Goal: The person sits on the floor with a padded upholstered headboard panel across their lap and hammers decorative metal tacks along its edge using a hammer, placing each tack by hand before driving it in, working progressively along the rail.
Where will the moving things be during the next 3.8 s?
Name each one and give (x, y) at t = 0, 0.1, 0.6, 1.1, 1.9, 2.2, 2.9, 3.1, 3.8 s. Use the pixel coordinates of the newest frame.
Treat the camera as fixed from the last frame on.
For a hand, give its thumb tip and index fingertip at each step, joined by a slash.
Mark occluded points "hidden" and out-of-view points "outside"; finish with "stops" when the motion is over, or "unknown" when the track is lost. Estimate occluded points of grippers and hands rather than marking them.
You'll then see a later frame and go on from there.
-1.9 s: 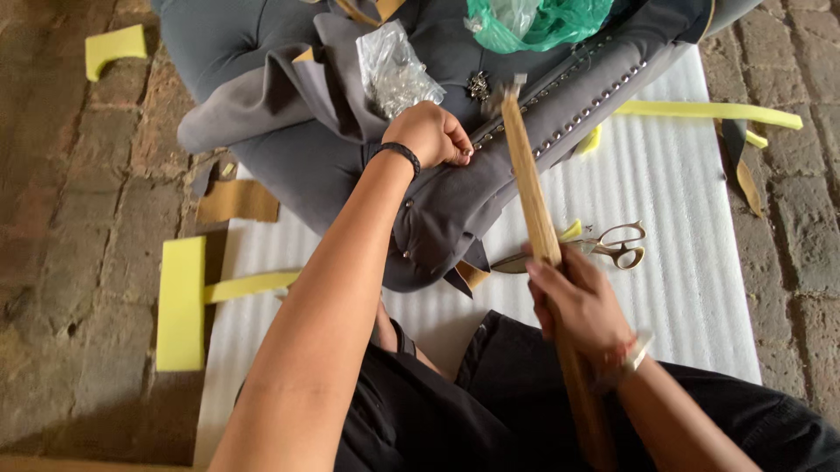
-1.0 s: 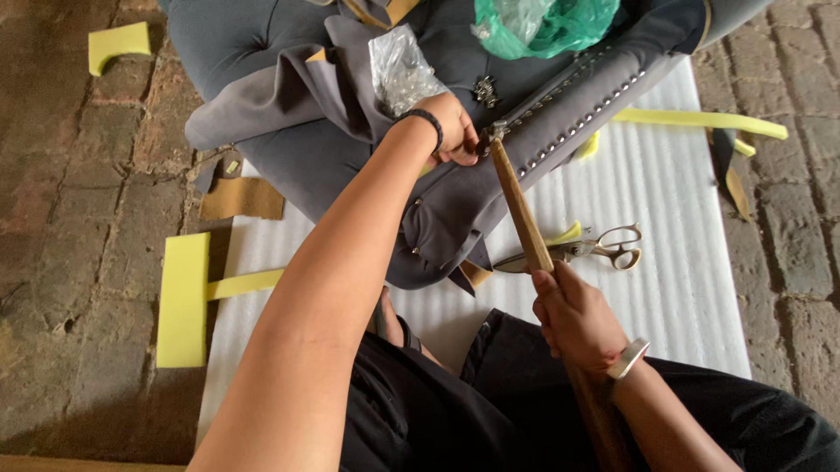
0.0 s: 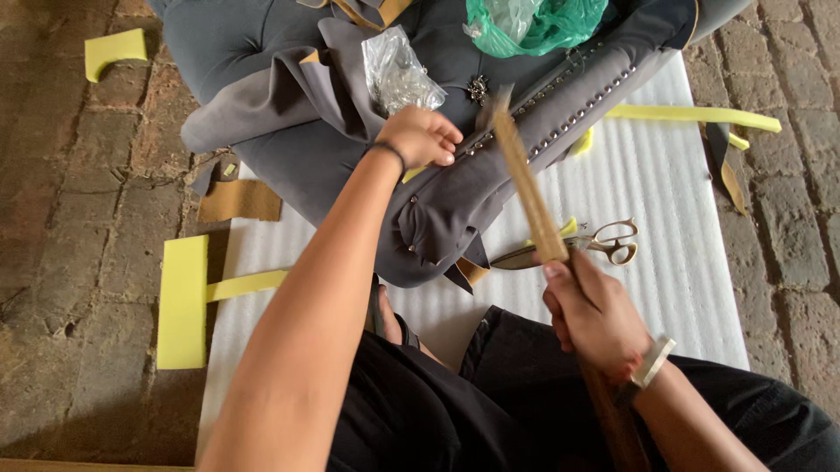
wooden-handled hammer: (556, 262) (562, 243) (535, 269) (537, 277) (516, 283) (535, 252) (521, 263) stops
small yellow foam scrap: (413, 173) (413, 173) (413, 173) (413, 173) (413, 173) (413, 173) (413, 173) (413, 173) (403, 111)
left hand: (448, 161)/(459, 141) (448, 160)/(454, 139) (447, 155)/(452, 134) (441, 150)/(450, 134) (445, 139)/(445, 128) (476, 102)/(484, 100) (438, 119)/(432, 110) (429, 118)/(426, 111) (401, 108)/(391, 101)
right hand: (547, 262)/(542, 279) (549, 256)/(538, 263) (532, 269)/(518, 274) (523, 271)/(526, 294) (509, 280)/(508, 298) (523, 261)/(515, 267) (500, 258)/(500, 264) (494, 260)/(496, 264) (493, 271)/(496, 268)

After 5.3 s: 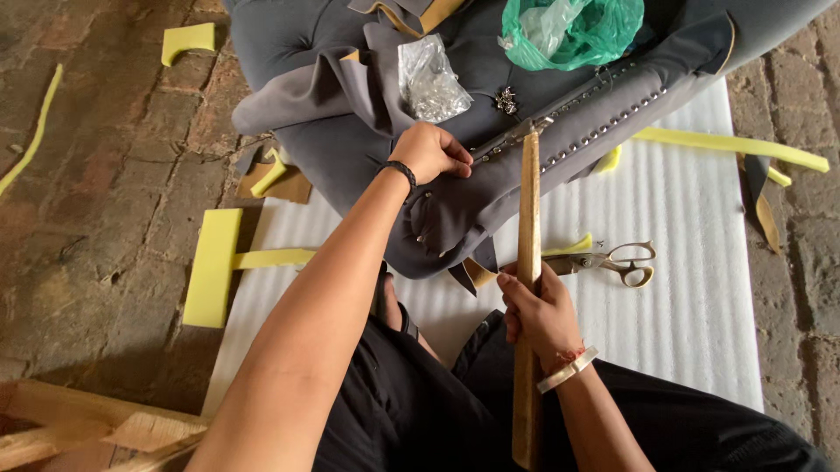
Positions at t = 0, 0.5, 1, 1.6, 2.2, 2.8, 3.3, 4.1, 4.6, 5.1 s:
left hand: (465, 174)/(462, 160) (470, 178)/(470, 169) (481, 175)/(482, 167) (480, 178)/(481, 163) (477, 178)/(483, 164) (459, 161)/(470, 146) (466, 155)/(471, 146) (459, 149)/(474, 145) (447, 163)/(449, 157) (451, 178)/(455, 170)
right hand: (501, 275)/(504, 275) (507, 281)/(500, 285) (527, 288)/(512, 293) (533, 290)/(523, 298) (533, 290)/(524, 302) (528, 285)/(521, 295) (527, 292)/(516, 299) (526, 277)/(517, 286) (508, 271)/(505, 279) (506, 280)/(506, 286)

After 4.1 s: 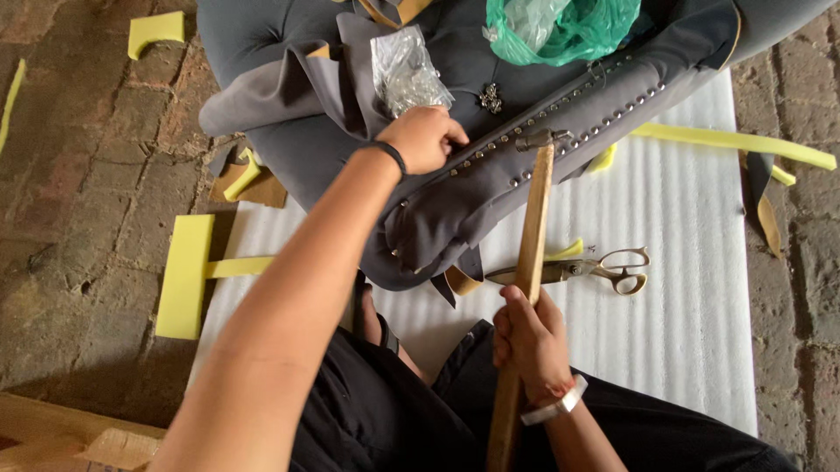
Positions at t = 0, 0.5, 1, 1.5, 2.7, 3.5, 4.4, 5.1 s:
wooden-handled hammer: (525, 295) (515, 279) (516, 286) (511, 301) (521, 305) (554, 280) (506, 306) (517, 289)
silver dome tack: hidden hidden (441, 176) (460, 171) (461, 175) (462, 174) hidden hidden
left hand: (445, 145)/(461, 142) (430, 163)/(432, 156) (435, 179)/(439, 170) (450, 178)/(449, 171) (456, 183)/(461, 168) (422, 174)/(445, 153) (431, 166)/(443, 158) (490, 109)/(496, 109)
right hand: (512, 287)/(503, 295) (494, 281)/(491, 288) (491, 290)/(492, 295) (501, 308)/(489, 304) (508, 315)/(499, 318) (519, 309)/(511, 296) (500, 314)/(511, 317) (500, 287)/(491, 288)

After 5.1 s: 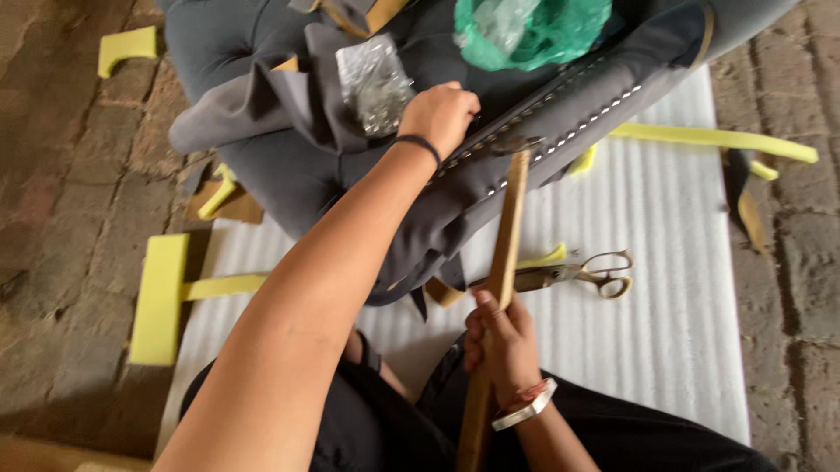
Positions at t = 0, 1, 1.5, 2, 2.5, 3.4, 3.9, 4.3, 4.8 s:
wooden-handled hammer: (499, 295) (529, 266) (521, 264) (486, 287) (478, 317) (507, 306) (503, 282) (537, 262) (575, 237)
silver dome tack: hidden (474, 296) (464, 269) (407, 190) stops
left hand: (466, 113)/(473, 114) (478, 277)/(483, 272) (455, 257)/(470, 243) (411, 186)/(409, 182) (417, 183)/(425, 180) (385, 180)/(408, 163) (383, 175)/(408, 166) (391, 171)/(415, 165) (421, 193)/(422, 174)
right hand: (482, 294)/(473, 295) (493, 278)/(493, 281) (487, 276)/(489, 282) (466, 304)/(469, 282) (471, 329)/(469, 317) (495, 327)/(487, 312) (490, 308)/(478, 287) (527, 319)/(518, 296) (565, 247)/(582, 242)

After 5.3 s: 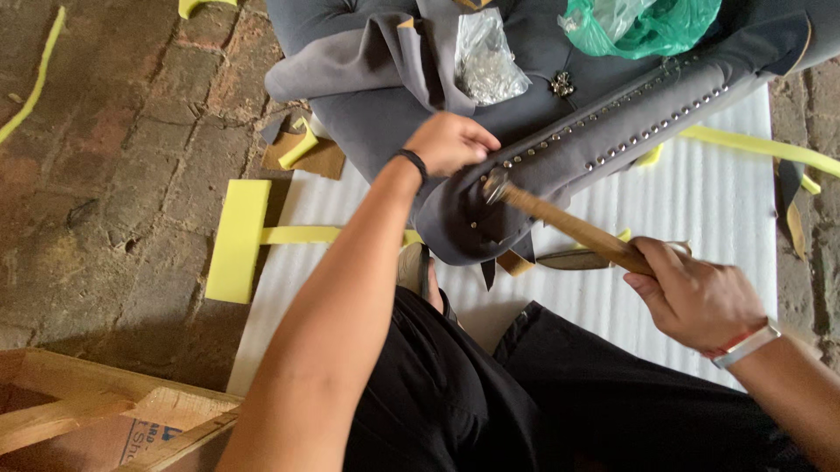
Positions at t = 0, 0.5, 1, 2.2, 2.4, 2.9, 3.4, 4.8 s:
wooden-handled hammer: (623, 256) (641, 256) (625, 246) (619, 256) (621, 274) (640, 241) (661, 214) (659, 211)
left hand: (484, 149)/(494, 144) (472, 143)/(480, 142) (479, 152)/(487, 148) (476, 153)/(483, 152) (474, 153)/(481, 152) (478, 152)/(486, 151) (481, 154)/(489, 153) (485, 170)/(493, 167)
right hand: (626, 270)/(638, 244) (627, 263)/(643, 236) (628, 268)/(642, 252) (617, 269)/(629, 265) (609, 273)/(626, 257) (630, 249)/(632, 244) (662, 224)/(670, 248) (672, 289)/(657, 271)

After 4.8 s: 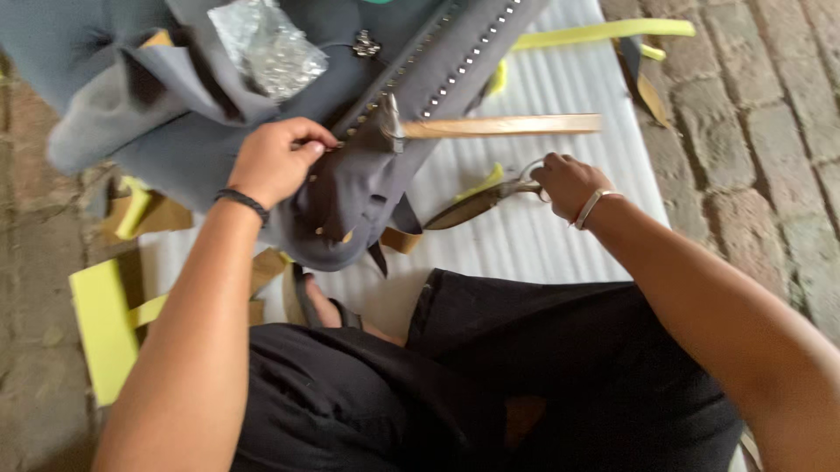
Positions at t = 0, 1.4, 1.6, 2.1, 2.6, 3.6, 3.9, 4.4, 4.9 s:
wooden-handled hammer: (488, 126) (488, 126) (488, 126) (488, 126) (488, 126) (493, 126) (465, 115) (454, 148) (440, 165)
brass-handled scissors: (503, 191) (416, 169) (409, 190) (424, 205) (478, 203) (458, 189) stops
left hand: (323, 147)/(331, 141) (329, 125)/(337, 119) (321, 125)/(334, 118) (339, 133)/(349, 120) (65, 55)/(95, 59) (347, 47)/(339, 48) (314, 131)/(313, 136) (325, 128)/(326, 133) (326, 126)/(331, 127)
right hand: (558, 190)/(541, 178) (476, 186)/(525, 205) (441, 230)/(483, 243) (451, 237)/(490, 255) (516, 229)/(531, 217) (503, 143)/(509, 128) (476, 144)/(483, 147) (481, 173)/(474, 185) (466, 185)/(458, 196)

